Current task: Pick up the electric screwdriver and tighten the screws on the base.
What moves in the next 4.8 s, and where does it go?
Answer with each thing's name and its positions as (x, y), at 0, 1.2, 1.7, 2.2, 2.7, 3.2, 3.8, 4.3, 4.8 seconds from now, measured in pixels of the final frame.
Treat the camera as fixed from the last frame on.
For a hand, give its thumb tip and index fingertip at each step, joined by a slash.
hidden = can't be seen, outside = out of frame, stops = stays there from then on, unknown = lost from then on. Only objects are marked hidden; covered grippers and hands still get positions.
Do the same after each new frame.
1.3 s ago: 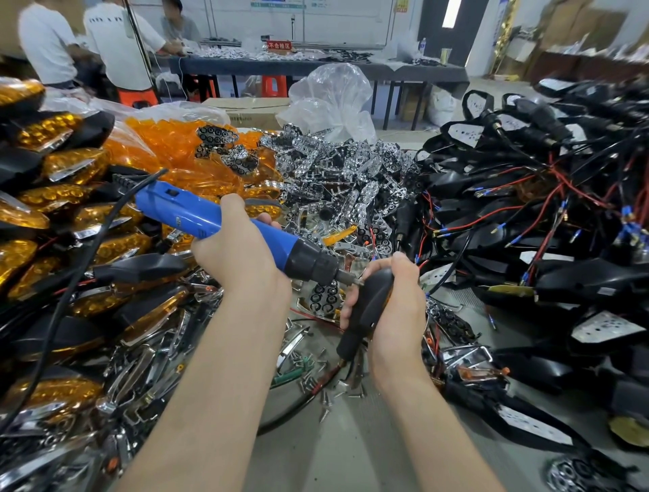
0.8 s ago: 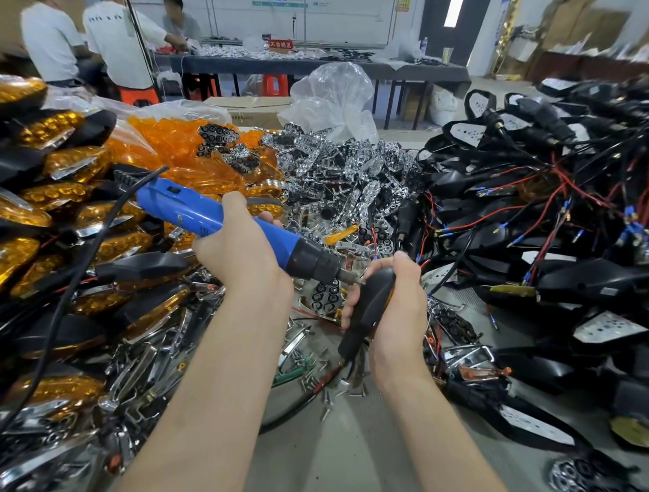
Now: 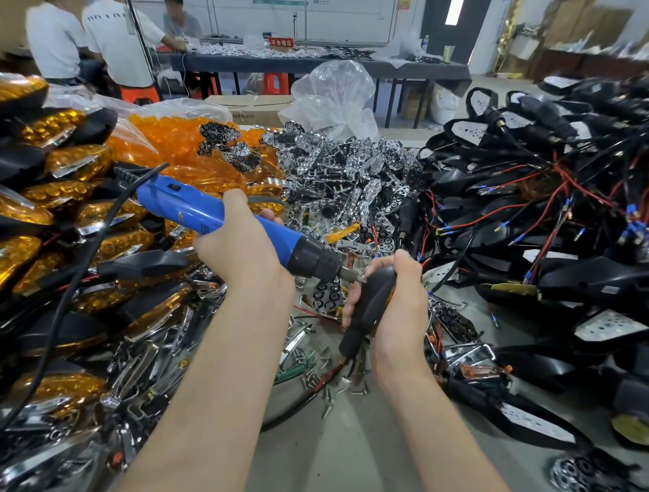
right hand: (390, 250)/(363, 275) (392, 251)/(364, 276) (393, 251)/(365, 276) (393, 252)/(365, 277) (392, 252)/(363, 277) (393, 251)/(364, 278) (392, 250)/(363, 276) (392, 252)/(363, 278) (404, 248)/(375, 274)

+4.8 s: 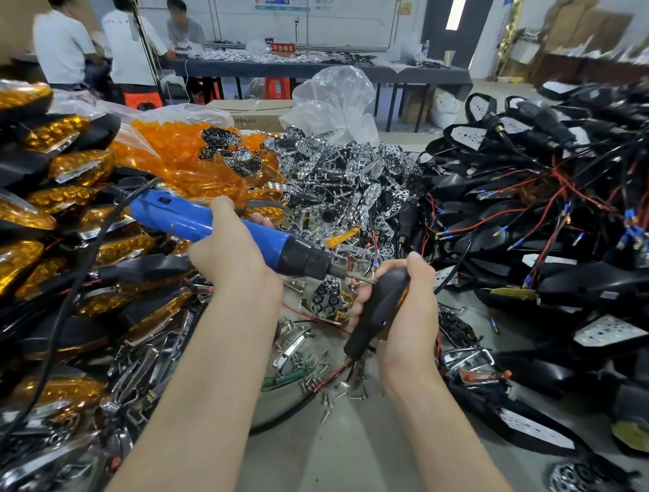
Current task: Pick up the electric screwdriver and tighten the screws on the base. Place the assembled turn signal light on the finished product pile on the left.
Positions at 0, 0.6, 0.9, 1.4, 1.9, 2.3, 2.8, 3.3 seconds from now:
blue electric screwdriver: (235, 237) (216, 241) (243, 274) (242, 296) (165, 328) stops
black turn signal light with cable: (381, 305) (390, 307) (371, 319) (332, 309) (314, 230) (158, 64) outside outside
left hand: (234, 203)/(222, 215) (188, 210)/(187, 230) (234, 264)/(222, 260) (235, 313)/(252, 308) (255, 297)/(289, 238) (42, 113)/(76, 35) outside outside
right hand: (403, 253)/(374, 279) (404, 250)/(382, 281) (377, 253)/(353, 295) (341, 230)/(315, 279) (357, 156)/(310, 166) (246, 75)/(67, 46) (40, 78)/outside outside

